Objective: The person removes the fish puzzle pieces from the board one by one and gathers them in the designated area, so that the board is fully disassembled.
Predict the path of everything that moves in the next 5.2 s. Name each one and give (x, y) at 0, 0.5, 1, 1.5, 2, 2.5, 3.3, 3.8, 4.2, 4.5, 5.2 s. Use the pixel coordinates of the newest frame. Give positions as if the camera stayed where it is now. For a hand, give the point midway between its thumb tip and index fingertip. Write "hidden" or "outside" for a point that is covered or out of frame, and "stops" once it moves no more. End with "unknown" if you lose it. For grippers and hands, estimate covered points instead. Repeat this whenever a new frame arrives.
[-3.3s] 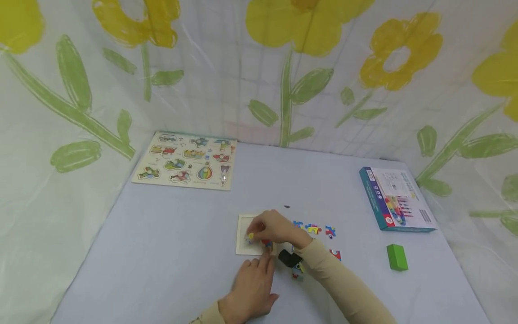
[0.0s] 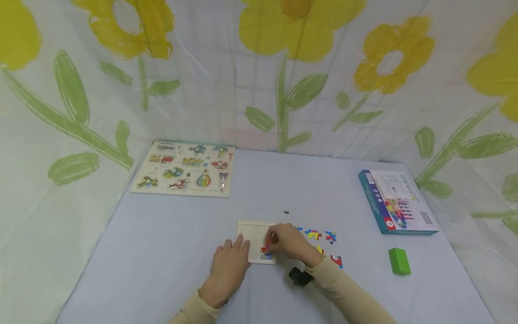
red and light blue corner puzzle piece: (266, 252) (299, 253) (341, 287) stops
left hand: (245, 254) (245, 256) (246, 255) (245, 254) (244, 254) (227, 241) (214, 240) (204, 242) (206, 243) (206, 243) (226, 246)
right hand: (263, 250) (294, 249) (338, 281) (341, 280) (340, 280) (339, 283) (343, 276) (322, 244) (299, 231) stops

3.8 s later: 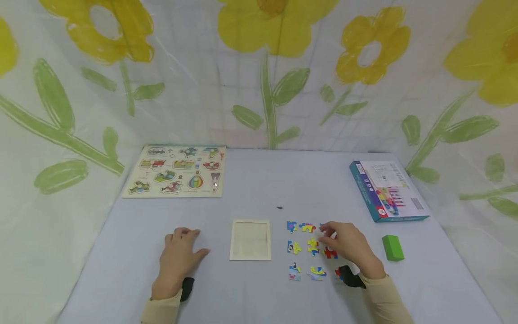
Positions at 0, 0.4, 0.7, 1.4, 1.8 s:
left hand: (199, 242) (201, 243) (201, 243) (221, 245) (232, 245)
right hand: (316, 236) (293, 225) (289, 227) (290, 226) (281, 221)

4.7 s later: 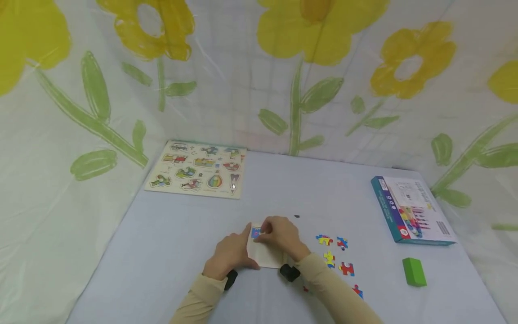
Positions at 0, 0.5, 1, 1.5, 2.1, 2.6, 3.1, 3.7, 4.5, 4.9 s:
yellow, blue and red puzzle piece: (324, 240) (324, 240) (324, 240) (323, 239) (303, 229) (267, 235) stops
right hand: (256, 238) (255, 236) (307, 227) (322, 241) (303, 230) (269, 232) (265, 233) (266, 235) (331, 236) (339, 243)

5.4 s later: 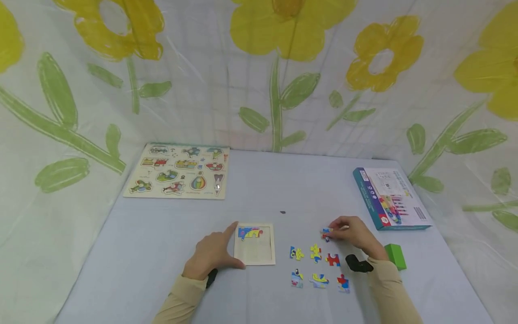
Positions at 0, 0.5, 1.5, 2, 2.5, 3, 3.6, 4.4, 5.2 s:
blue and red corner puzzle piece: (326, 234) (283, 229) (265, 233) (265, 233) (264, 231) (264, 230) hidden hidden hidden
right hand: (324, 231) (283, 227) (263, 228) (263, 227) (264, 233) (256, 232) (250, 238) (247, 241) (251, 238)

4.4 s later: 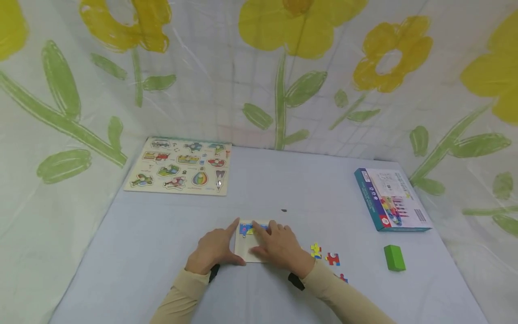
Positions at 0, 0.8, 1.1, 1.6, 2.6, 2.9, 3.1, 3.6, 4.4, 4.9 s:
puzzle piece with fish eye: (296, 251) (296, 251) (296, 251) (296, 251) (267, 239) (247, 239) stops
right hand: (248, 239) (252, 236) (310, 233) (294, 254) (269, 238) (246, 236) (244, 237) (245, 239) (248, 237) (245, 240)

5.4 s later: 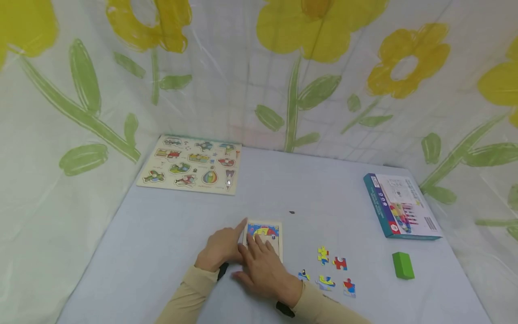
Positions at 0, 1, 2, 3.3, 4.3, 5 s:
mostly yellow puzzle piece: (323, 255) (323, 255) (323, 255) (320, 252) (262, 237) (263, 237)
right hand: (233, 259) (233, 263) (245, 249) (317, 253) (263, 239) (261, 251)

